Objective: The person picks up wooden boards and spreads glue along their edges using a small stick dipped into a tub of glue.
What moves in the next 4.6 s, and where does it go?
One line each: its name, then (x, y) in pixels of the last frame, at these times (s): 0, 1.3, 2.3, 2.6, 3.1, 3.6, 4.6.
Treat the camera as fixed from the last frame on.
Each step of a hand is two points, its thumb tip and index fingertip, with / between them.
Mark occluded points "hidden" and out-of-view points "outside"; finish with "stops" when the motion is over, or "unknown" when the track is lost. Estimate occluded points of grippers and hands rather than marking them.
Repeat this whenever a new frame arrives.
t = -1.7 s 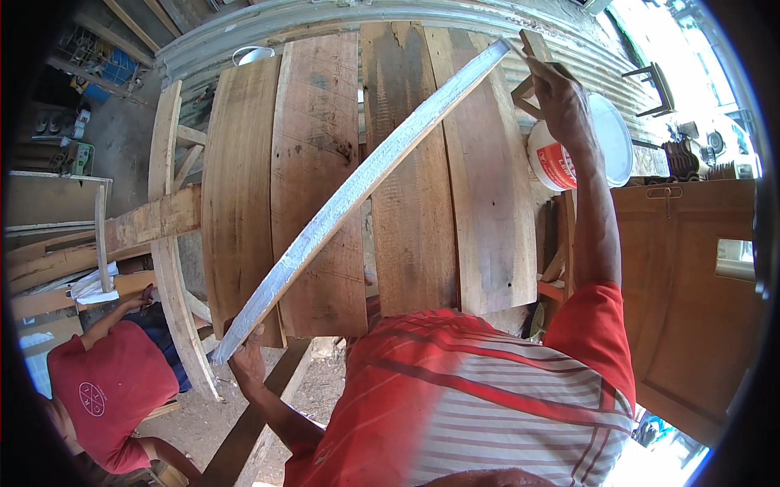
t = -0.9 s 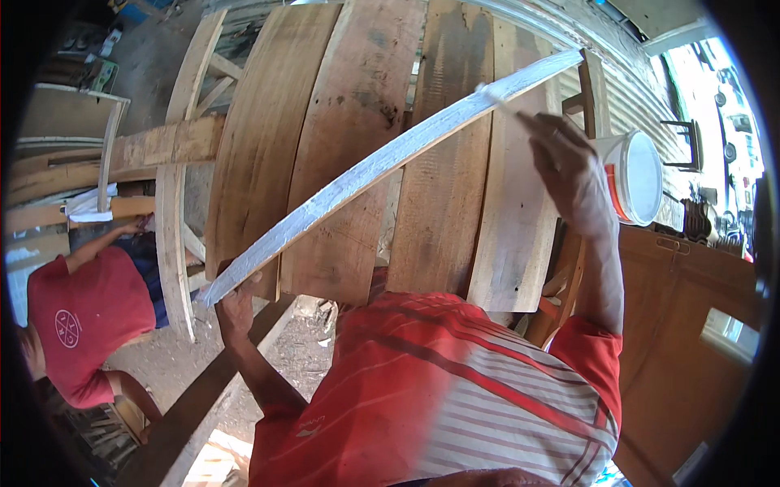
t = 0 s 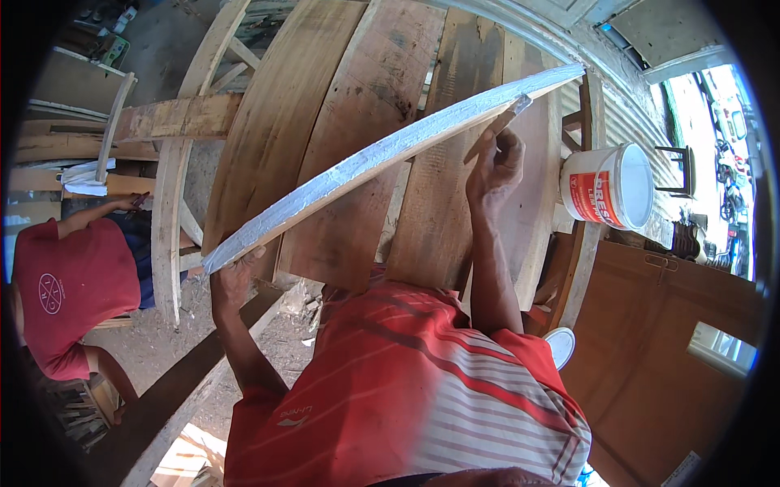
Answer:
wooden board with dark grey patch: (383, 156) (355, 171) (382, 156) (392, 153) (395, 169) (361, 148) (250, 133)
small flat glue stick: (500, 124) (352, 200) (618, 60) (580, 47) (603, 46) (570, 20) outside
left hand: (262, 248)/(249, 234) (270, 249)/(265, 235) (255, 254)/(249, 243) (223, 255)/(257, 243) (226, 265)/(207, 235) (211, 280)/(189, 256) (128, 264)/(140, 243)
right hand: (489, 135)/(497, 128) (412, 222)/(379, 194) (604, 72)/(599, 82) (581, 49)/(567, 68) (602, 57)/(586, 70) (563, 43)/(557, 51) outside

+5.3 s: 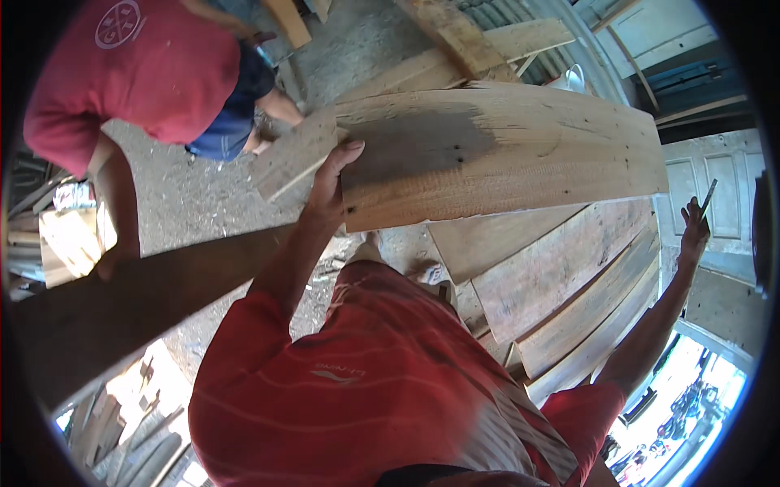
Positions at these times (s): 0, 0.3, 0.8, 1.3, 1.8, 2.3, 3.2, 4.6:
wooden board with dark grey patch: (518, 149) (451, 48) (394, 12) (383, 4) (385, 4) (386, 1) outside outside
plain light brown wooden board: (494, 239) (494, 239) (494, 239) (494, 239) (494, 239) (494, 239) (494, 239) (620, 294)
small flat glue stick: (708, 198) (657, 248) (577, 380) (573, 371) (559, 383) (559, 376) (561, 390) (626, 415)
left hand: (355, 146)/(370, 129) (331, 60)/(344, 49) (304, 38)/(313, 32) (284, 29)/(294, 28) (285, 30)/(294, 30) (285, 24)/(296, 28) (436, 127)/(434, 131) (593, 299)/(594, 278)
right hand: (693, 202)/(690, 199) (645, 252)/(643, 247) (569, 369)/(568, 368) (561, 363)/(558, 364) (546, 378)/(542, 380) (548, 370)/(544, 371) (553, 382)/(545, 378) (612, 428)/(619, 423)

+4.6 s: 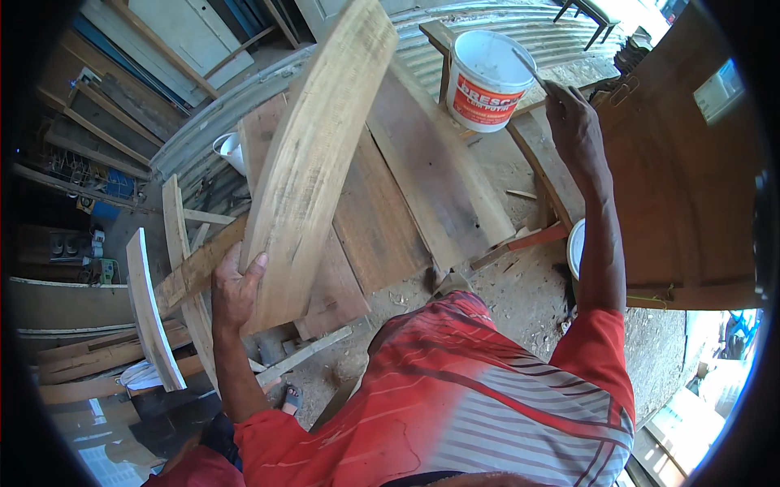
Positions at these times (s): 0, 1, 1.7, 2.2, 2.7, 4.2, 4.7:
plain light brown wooden board: (311, 164) (353, 165) (330, 188) (316, 216) (313, 226) (295, 246) (296, 248)
small flat glue stick: (531, 71) (488, 84) (505, 37) (380, 133) (347, 161) (321, 204) (305, 249)
left hand: (262, 256)/(259, 242) (249, 309)/(236, 298) (183, 367)/(182, 344) (228, 341)/(228, 319) (245, 324)/(259, 325) (248, 328)/(255, 313) (249, 329)/(255, 313)
right hand: (555, 96)/(549, 81) (486, 82)/(487, 82) (525, 50)/(521, 58) (412, 149)/(395, 129) (388, 172)/(365, 156) (357, 231)/(336, 214) (338, 263)/(313, 250)

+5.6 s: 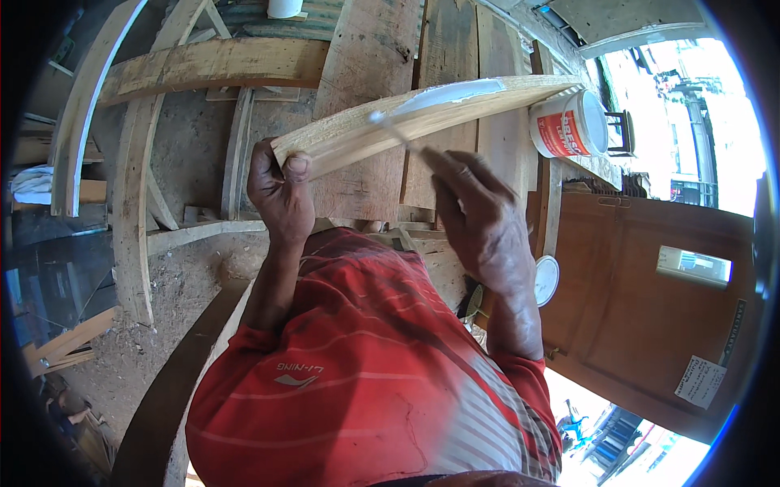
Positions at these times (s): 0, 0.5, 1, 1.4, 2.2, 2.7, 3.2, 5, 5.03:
plain light brown wooden board: (420, 117) (421, 119) (424, 121) (414, 122) (433, 119) (441, 123) (443, 124) (424, 118) (426, 117)
small flat glue stick: (405, 140) (486, 109) (431, 102) (446, 149) (519, 99) (536, 98) (420, 147) (571, 121) (569, 123)
left hand: (300, 156)/(297, 149) (302, 162)/(304, 152) (318, 164)/(314, 155) (317, 161)/(312, 155) (302, 170)/(301, 154) (310, 182)/(303, 160) (315, 186)/(306, 158) (292, 213)/(271, 185) (289, 213)/(268, 184)
right hand: (441, 184)/(432, 151) (478, 119)/(483, 115) (420, 148)/(432, 124) (479, 193)/(469, 163) (531, 141)/(532, 120) (549, 129)/(549, 115) (454, 203)/(452, 165) (583, 124)/(581, 126) (579, 124)/(577, 126)

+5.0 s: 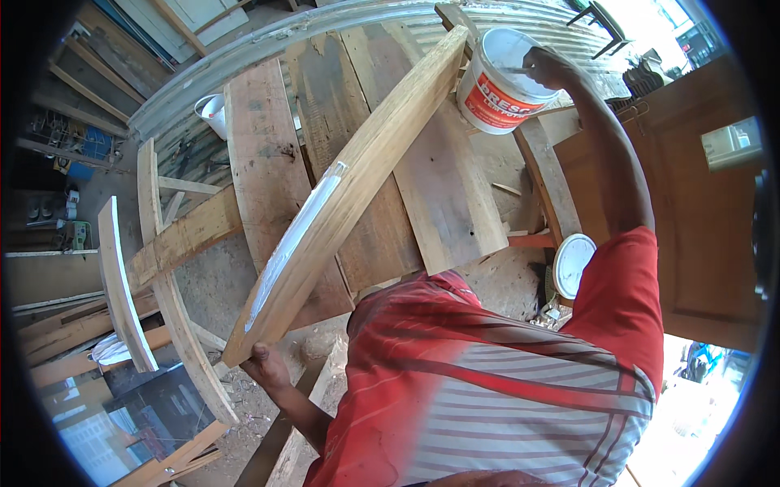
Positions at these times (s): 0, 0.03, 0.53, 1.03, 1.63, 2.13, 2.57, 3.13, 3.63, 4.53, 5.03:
plain light brown wooden board: (341, 195) (343, 192) (359, 207) (345, 198) (310, 250) (293, 280) (290, 278) (292, 289) (298, 292) stops
small flat glue stick: (514, 71) (515, 74) (524, 66) (535, 56) (395, 202) (293, 311) (286, 343) (271, 369) (276, 372) (269, 380) (262, 376)
left hand: (262, 342)/(249, 322) (259, 344)/(246, 323) (275, 361)/(256, 348) (253, 361)/(236, 344) (272, 340)/(261, 323) (279, 338)/(267, 314) (283, 335)/(265, 313) (294, 339)/(272, 318) (299, 339)/(274, 318) (294, 339)/(271, 315) (288, 347)/(268, 319)
right hand: (528, 65)/(529, 68) (526, 68)/(527, 70) (516, 74)/(515, 73) (556, 60)/(557, 71) (431, 235)/(411, 200) (357, 330)/(307, 329) (331, 358)/(290, 351) (319, 389)/(278, 384) (329, 393)/(287, 394) (335, 398)/(284, 400) (336, 393)/(288, 391)

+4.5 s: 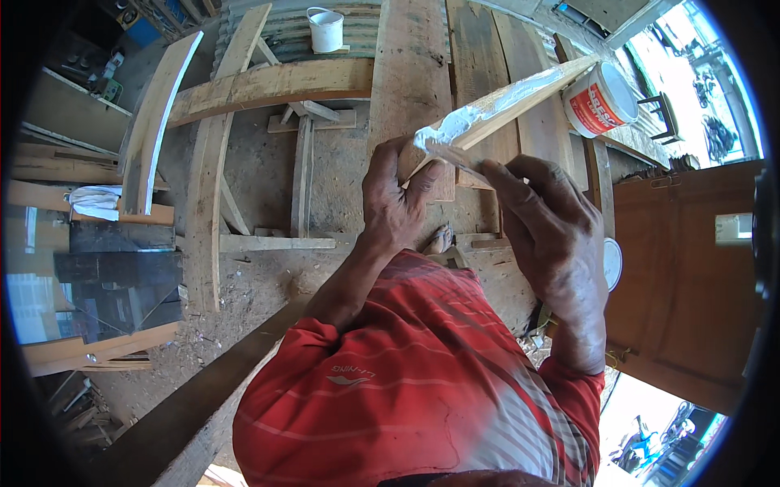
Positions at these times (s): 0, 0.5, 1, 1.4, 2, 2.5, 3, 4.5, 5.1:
plain light brown wooden board: (494, 110) (500, 110) (506, 113) (506, 111) (498, 109) (496, 116) (500, 115) (504, 112) (510, 119)
small flat glue stick: (456, 158) (451, 150) (517, 131) (503, 130) (536, 109) (532, 104) (509, 118) (541, 113) (514, 140)
left hand: (440, 168)/(419, 141) (439, 168)/(420, 140) (437, 168)/(419, 142) (437, 167)/(417, 140) (433, 167)/(414, 141) (434, 169)/(416, 141) (438, 172)/(419, 146) (437, 169)/(420, 145) (453, 183)/(437, 154)
right hand: (515, 204)/(495, 165) (520, 197)/(505, 155) (543, 191)/(533, 148) (538, 188)/(530, 146) (559, 154)/(552, 124) (560, 154)/(551, 119) (540, 169)/(529, 132) (532, 137)/(535, 130) (489, 165)/(502, 151)

